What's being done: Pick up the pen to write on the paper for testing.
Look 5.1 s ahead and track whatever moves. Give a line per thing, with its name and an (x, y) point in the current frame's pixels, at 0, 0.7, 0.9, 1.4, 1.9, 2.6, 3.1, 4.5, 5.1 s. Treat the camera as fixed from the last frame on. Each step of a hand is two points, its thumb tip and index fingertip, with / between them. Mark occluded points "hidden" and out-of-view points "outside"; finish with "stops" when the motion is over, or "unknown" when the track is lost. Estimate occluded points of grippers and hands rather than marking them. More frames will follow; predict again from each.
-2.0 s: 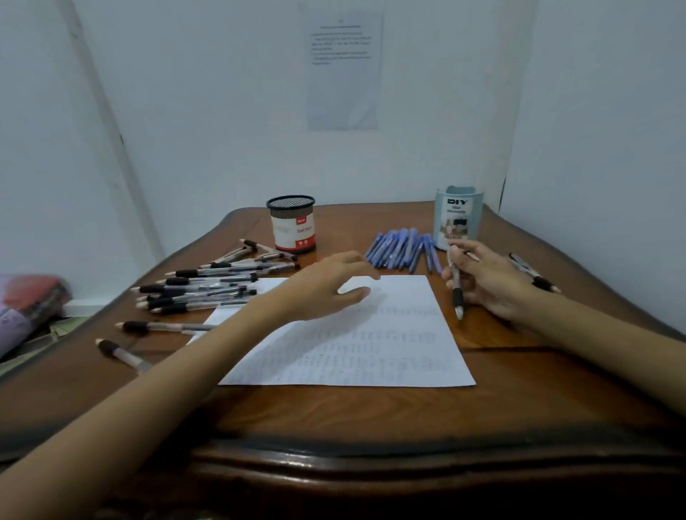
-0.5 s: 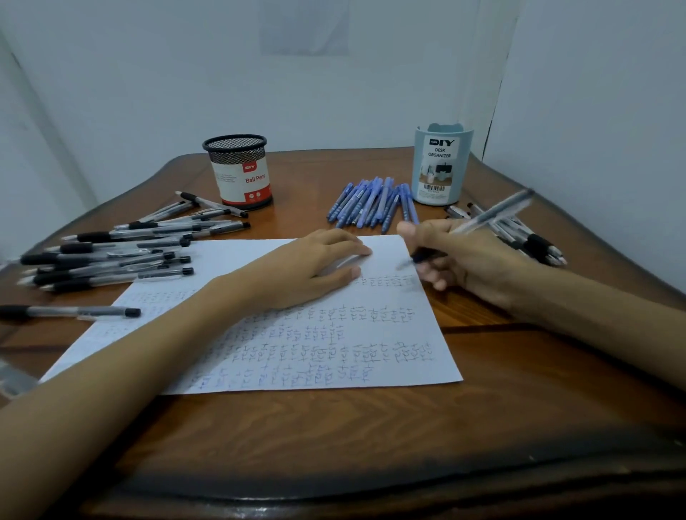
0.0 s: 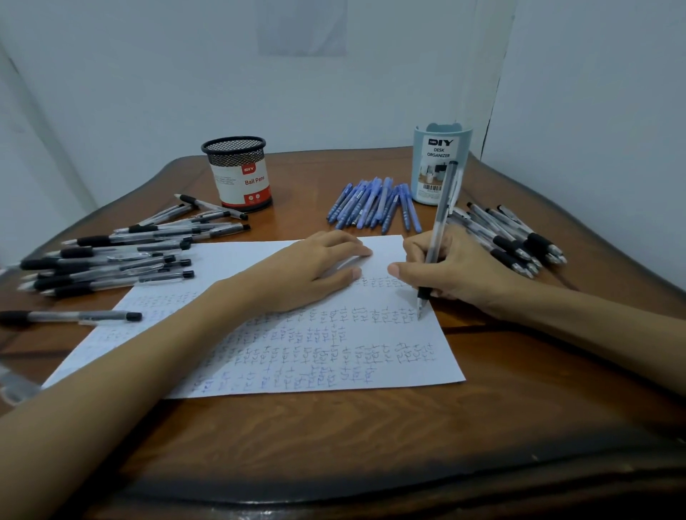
clear pen with black grip: (437, 236) (439, 236) (440, 233) (443, 229) (459, 218) (495, 208) (512, 235) hidden hidden
clear pen with black grip: hidden hidden hidden hidden hidden hidden hidden (296, 186) (455, 219)
left hand: (362, 268)/(377, 249) (363, 268)/(378, 249) (362, 268)/(377, 248) (362, 268)/(377, 248) (362, 268)/(377, 248) (363, 268)/(379, 246) (364, 268)/(378, 248) (206, 210)/(217, 193) (344, 259)/(355, 243)
right hand: (387, 264)/(423, 278) (392, 260)/(426, 274) (392, 257)/(428, 272) (395, 252)/(428, 268) (422, 189)/(428, 240) (463, 180)/(462, 170) (473, 208)/(474, 196) (324, 173)/(318, 175) (441, 162)/(431, 138)

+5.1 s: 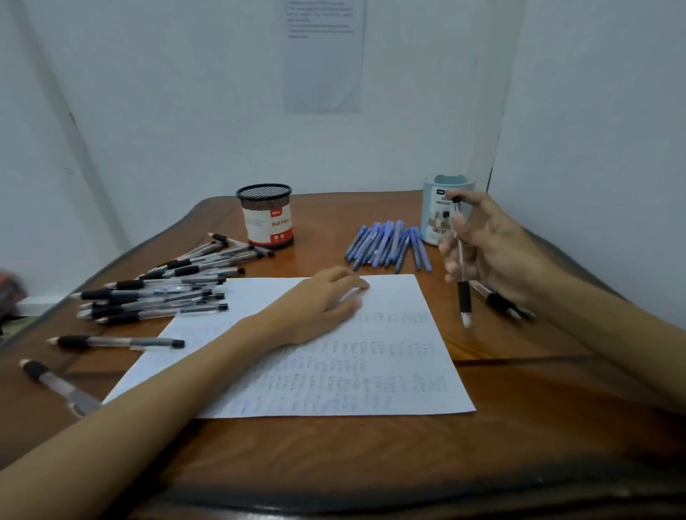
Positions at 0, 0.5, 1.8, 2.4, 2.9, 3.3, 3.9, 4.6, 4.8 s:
clear pen with black grip: (462, 263) (476, 256) (459, 286) (458, 281) (455, 277) (472, 253) (463, 274) (464, 292) (442, 304)
left hand: (362, 296)/(371, 281) (360, 298)/(371, 283) (358, 299)/(371, 284) (357, 298)/(371, 284) (357, 298)/(371, 283) (358, 299)/(371, 282) (360, 299)/(373, 283) (359, 298)/(371, 279) (323, 268)/(331, 250)
right hand: (448, 214)/(439, 193) (448, 224)/(452, 228) (411, 299)/(445, 306) (412, 295)/(443, 303) (415, 289)/(443, 299) (441, 227)/(449, 276) (424, 251)/(424, 271) (443, 270)/(441, 258) (406, 268)/(398, 265)

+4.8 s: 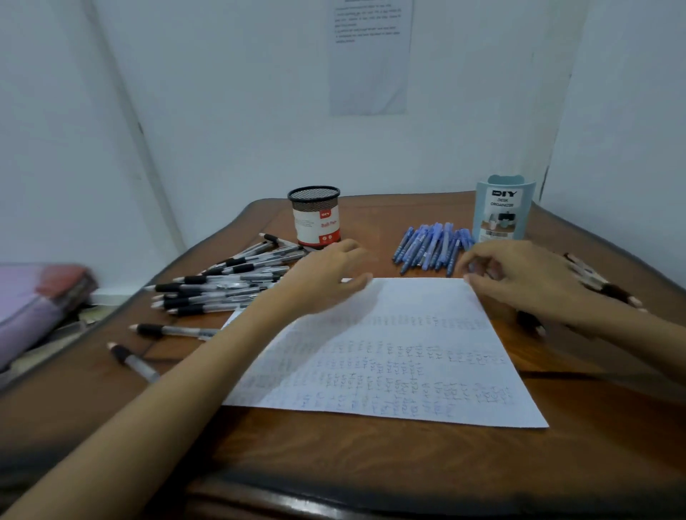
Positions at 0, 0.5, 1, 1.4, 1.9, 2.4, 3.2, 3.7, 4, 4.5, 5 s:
clear pen with black grip: hidden (211, 308) (296, 282) (486, 282) (493, 283) (503, 260) (513, 306) (509, 303) (510, 302) (512, 297) (517, 289)
left hand: (374, 270)/(380, 252) (191, 289)/(199, 275) (242, 280)/(253, 265) (386, 290)/(393, 275) (412, 298)/(422, 282) (409, 300)/(418, 287) stops
right hand: (460, 272)/(452, 269) (230, 311)/(240, 297) (315, 258)/(311, 260) (478, 241)/(474, 233) (487, 235)/(484, 231) (491, 230)/(463, 246) (465, 337)/(507, 356) (456, 332)/(503, 354) (457, 328)/(502, 350) (460, 320)/(503, 344) (461, 313)/(495, 336)

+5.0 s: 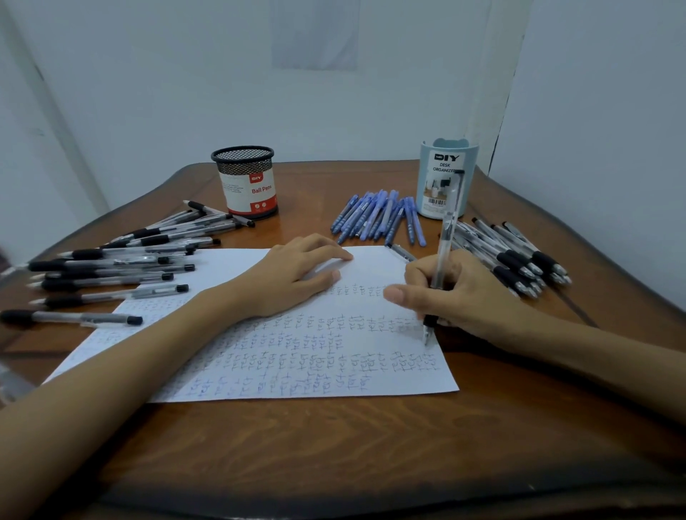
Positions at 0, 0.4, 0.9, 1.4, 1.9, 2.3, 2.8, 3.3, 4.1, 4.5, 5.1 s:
clear pen with black grip: (443, 257) (457, 246) (467, 243) (450, 221) (430, 268) stops
clear pen with black grip: (110, 296) (110, 296) (110, 296) (110, 296) (110, 296) (110, 296) (97, 300) (372, 236) (475, 260) (495, 251) (494, 257)
left hand: (339, 271)/(355, 257) (343, 269)/(356, 255) (341, 270)/(357, 254) (341, 269)/(358, 253) (314, 248)/(326, 240) (181, 238)/(199, 228) (30, 269)/(56, 260) (247, 235)/(254, 230) (380, 280)/(393, 261) (374, 282)/(388, 263) (374, 280)/(389, 263)
right hand: (383, 286)/(421, 308) (420, 229)/(412, 226) (438, 217)/(411, 218) (438, 209)/(415, 229) (418, 250)/(411, 230) (237, 252)/(231, 242) (169, 285)/(169, 280) (394, 181)/(384, 203) (450, 234)/(449, 202) (450, 225)/(457, 220) (409, 256)/(424, 277)

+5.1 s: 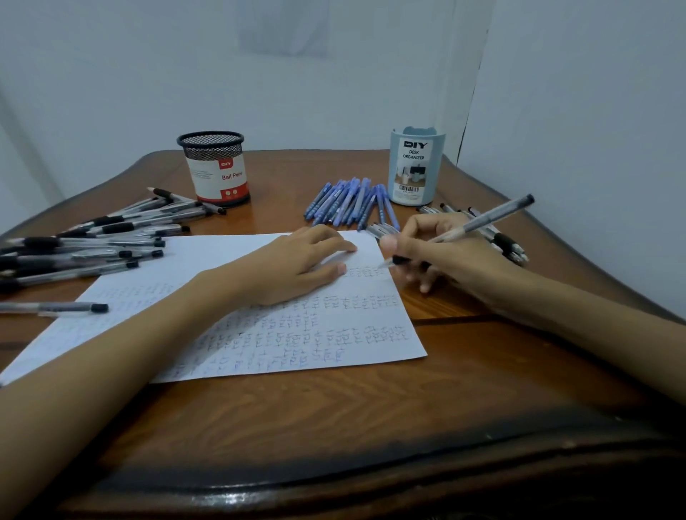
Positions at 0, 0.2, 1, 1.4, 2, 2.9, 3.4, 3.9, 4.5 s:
clear pen with black grip: (456, 233) (416, 247) (417, 248) (417, 246) (420, 242) (440, 234) (454, 211) (455, 235) hidden
left hand: (347, 263)/(361, 247) (348, 264)/(363, 247) (348, 263)/(362, 247) (348, 263)/(362, 247) (347, 263)/(362, 246) (349, 262)/(364, 243) (348, 262)/(362, 243) (348, 261)/(361, 245) (221, 223)/(231, 212)
right hand: (379, 236)/(394, 257) (368, 276)/(398, 295) (371, 276)/(407, 295) (373, 273)/(406, 292) (375, 269)/(407, 290) (416, 190)/(401, 217) (420, 199)/(417, 193) (432, 226)/(426, 210) (286, 210)/(274, 212)

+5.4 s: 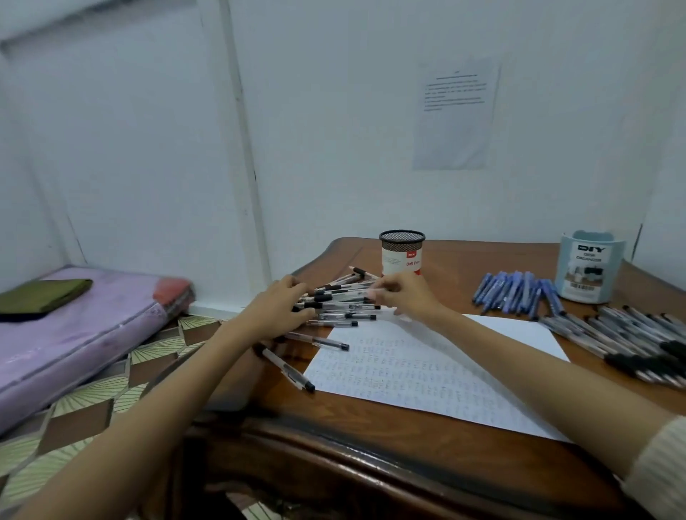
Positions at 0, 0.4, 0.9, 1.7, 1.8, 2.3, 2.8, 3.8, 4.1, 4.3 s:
clear pen with black grip: (359, 294) (478, 279) (569, 289) (439, 289) (435, 289) (416, 307) (417, 305) stops
white sheet of paper with writing: (445, 367) (445, 367) (518, 392) (518, 417) stops
left hand: (317, 306)/(317, 288) (379, 328)/(388, 312) (479, 351)/(486, 336) (380, 305)/(388, 292) (378, 306)/(384, 294) stops
right hand: (364, 295)/(365, 292) (475, 230)/(466, 249) (564, 235)/(578, 253) (428, 264)/(412, 297) (396, 288)/(404, 302) (378, 318)/(408, 330) (384, 322)/(405, 332) stops

